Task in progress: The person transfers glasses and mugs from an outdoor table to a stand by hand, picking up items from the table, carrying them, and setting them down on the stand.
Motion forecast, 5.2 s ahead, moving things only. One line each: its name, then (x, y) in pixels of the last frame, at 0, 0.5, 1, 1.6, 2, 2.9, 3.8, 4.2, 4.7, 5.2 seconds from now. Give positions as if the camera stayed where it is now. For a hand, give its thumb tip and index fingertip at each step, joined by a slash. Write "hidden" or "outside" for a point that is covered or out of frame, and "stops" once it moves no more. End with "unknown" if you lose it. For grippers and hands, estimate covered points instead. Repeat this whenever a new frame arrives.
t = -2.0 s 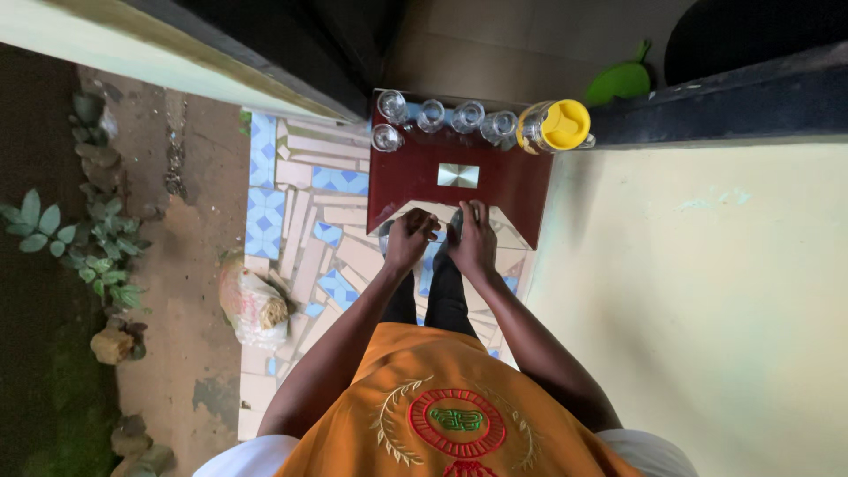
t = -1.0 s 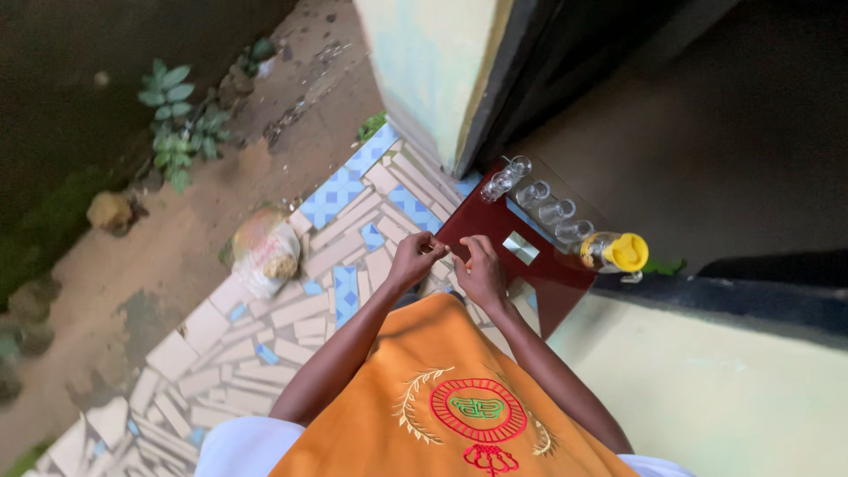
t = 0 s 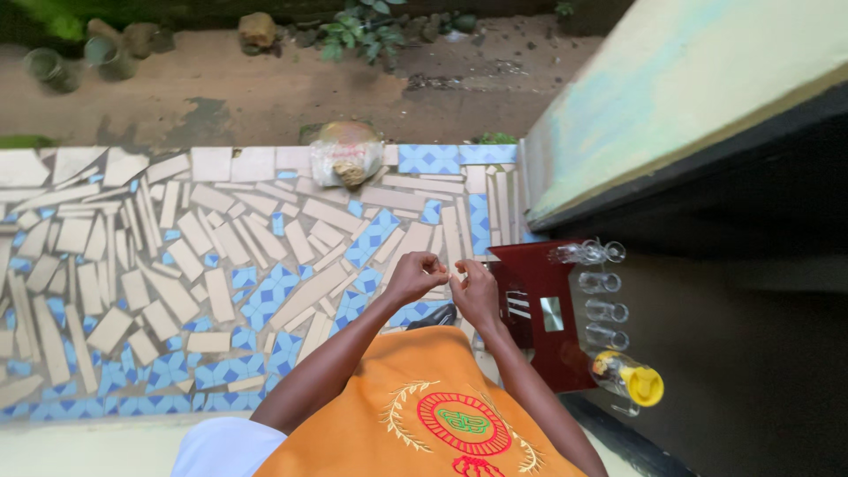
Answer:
left hand: (445, 277)/(430, 278) (353, 302)/(354, 271) (309, 338)/(265, 285) (274, 309)/(219, 284) (189, 251)/(183, 237) (110, 251)/(129, 268) (28, 322)/(22, 307) outside outside outside
right hand: (451, 274)/(457, 264) (363, 299)/(370, 287) (250, 319)/(248, 295) (195, 310)/(169, 306) (204, 303)/(136, 263) (162, 282)/(103, 265) (33, 284)/(10, 308) outside outside outside

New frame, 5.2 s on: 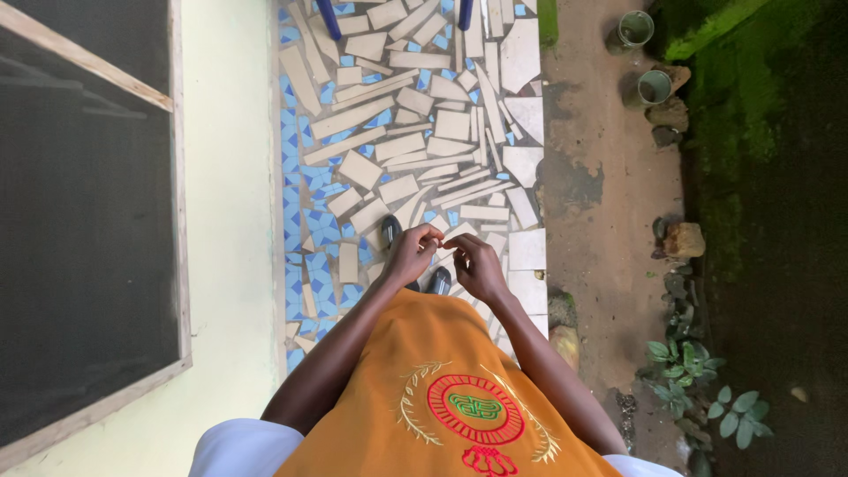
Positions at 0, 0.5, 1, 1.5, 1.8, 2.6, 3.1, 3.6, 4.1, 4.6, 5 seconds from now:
left hand: (433, 241)/(441, 236) (423, 182)/(431, 178) (361, 141)/(368, 138) (348, 125)/(354, 120) (355, 88)/(361, 85) (415, 13)/(418, 14) outside outside outside outside outside
right hand: (460, 255)/(446, 246) (447, 201)/(433, 192) (384, 150)/(370, 142) (377, 114)/(362, 109) (390, 78)/(374, 75) (442, 8)/(429, 6) outside outside outside outside outside

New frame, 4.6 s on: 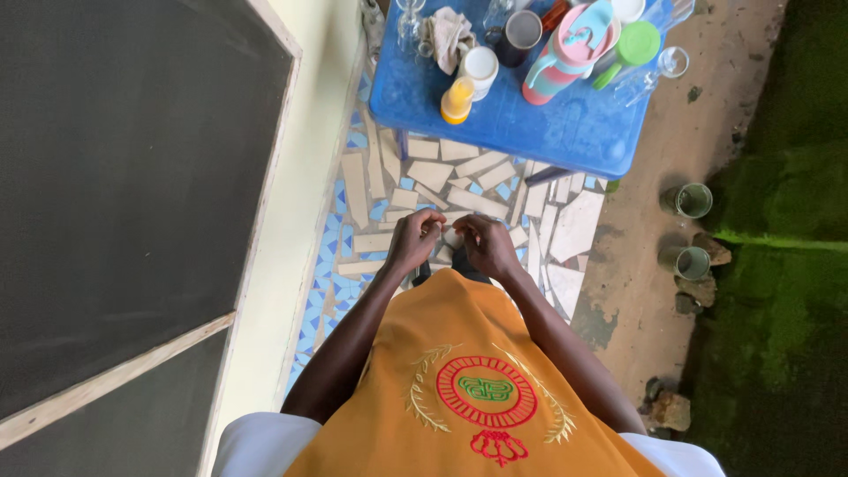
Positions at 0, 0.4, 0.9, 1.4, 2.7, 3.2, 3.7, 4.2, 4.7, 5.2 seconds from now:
pink and light blue lidded tumbler with handle: (567, 53) (567, 53) (567, 53) (567, 53) (556, 86) (553, 107) (552, 195) (542, 277) (538, 353) (540, 408)
left hand: (436, 225)/(444, 219) (474, 178)/(478, 175) (515, 154)/(522, 149) (515, 109)/(522, 103) (507, 65)/(520, 57) (522, 77)/(537, 68) (549, 176)/(595, 142) (535, 277)/(587, 258) (536, 354)/(597, 373) (552, 413)/(608, 454)
right hand: (468, 233)/(457, 226) (505, 187)/(493, 181) (549, 159)/(538, 151) (546, 121)/(545, 106) (535, 79)/(529, 82) (538, 110)/(529, 119) (545, 207)/(538, 215) (531, 297)/(535, 299) (524, 374)/(520, 378) (534, 428)/(526, 427)

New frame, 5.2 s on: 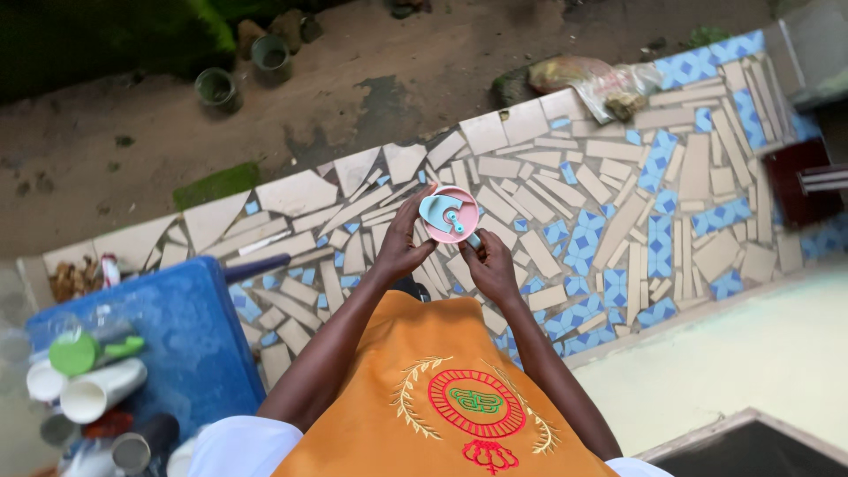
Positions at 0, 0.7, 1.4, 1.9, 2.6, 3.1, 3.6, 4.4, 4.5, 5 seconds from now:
pink and light blue lidded tumbler with handle: (449, 215) (462, 136) (519, 151) (597, 167) (689, 216) (739, 215) (795, 158) (813, 146) (817, 152) outside
left hand: (434, 243)/(435, 185) (434, 164)/(456, 107) (485, 171)/(517, 127) (560, 178)/(595, 139) (647, 217)/(697, 187) (697, 211)/(750, 192) (750, 157)/(806, 137) (773, 142)/(820, 126) (774, 147)/(811, 131) (842, 186)/outside
right hand: (459, 242)/(465, 243) (464, 178)/(470, 188) (508, 193)/(509, 205) (574, 206)/(576, 219) (646, 249)/(643, 263) (686, 245)/(680, 253) (729, 197)/(723, 215) (753, 185)/(745, 203) (765, 188)/(757, 207) (815, 227)/(810, 245)

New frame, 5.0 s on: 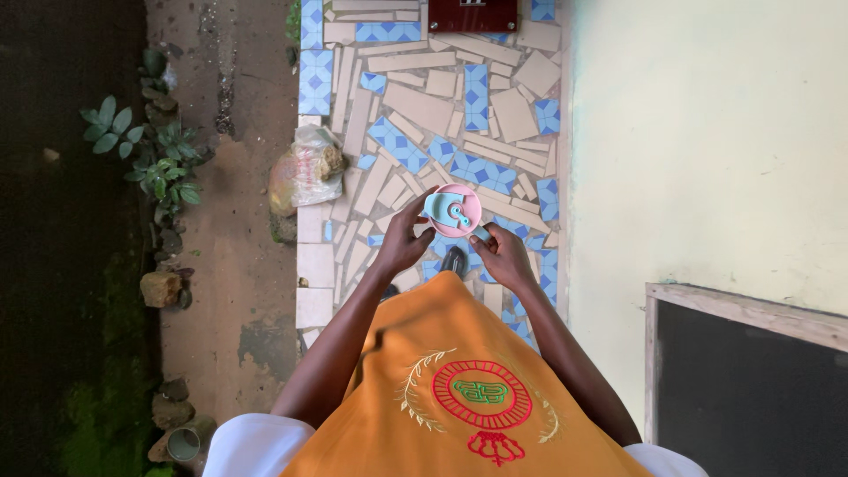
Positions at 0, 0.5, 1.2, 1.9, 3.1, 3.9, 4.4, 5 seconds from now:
pink and light blue lidded tumbler with handle: (453, 211) (488, 190) (489, 113) (433, 50) outside outside outside outside
left hand: (431, 231)/(436, 184) (463, 209)/(475, 163) (461, 125)/(478, 77) (402, 61)/(416, 11) outside outside outside outside
right hand: (471, 240)/(488, 248) (500, 221)/(514, 233) (499, 150)/(511, 162) (451, 89)/(464, 101) (500, 5)/(518, 15) outside outside outside

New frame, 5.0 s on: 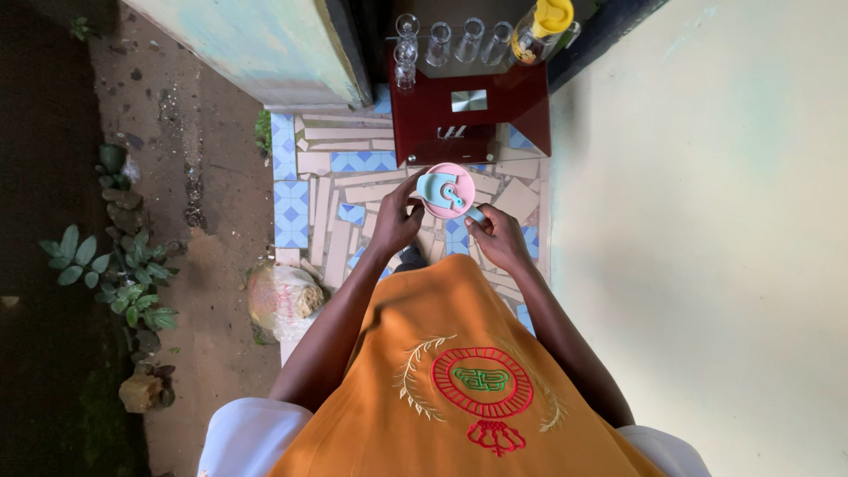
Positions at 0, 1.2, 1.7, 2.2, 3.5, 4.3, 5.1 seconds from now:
pink and light blue lidded tumbler with handle: (447, 191) (443, 116) (465, 78) (465, 74) (435, 58) (437, 50) (441, 49)
left hand: (417, 210)/(426, 169) (415, 138)/(416, 98) (445, 98)/(443, 51) (457, 104)/(441, 57) (434, 81)/(416, 68) (439, 68)/(423, 59) (434, 74)/(418, 67)
right hand: (466, 222)/(479, 230) (469, 142)/(483, 149) (493, 102)/(501, 105) (496, 77)/(487, 66) (441, 45)/(432, 36) (442, 40)/(433, 30) (453, 54)/(454, 27)

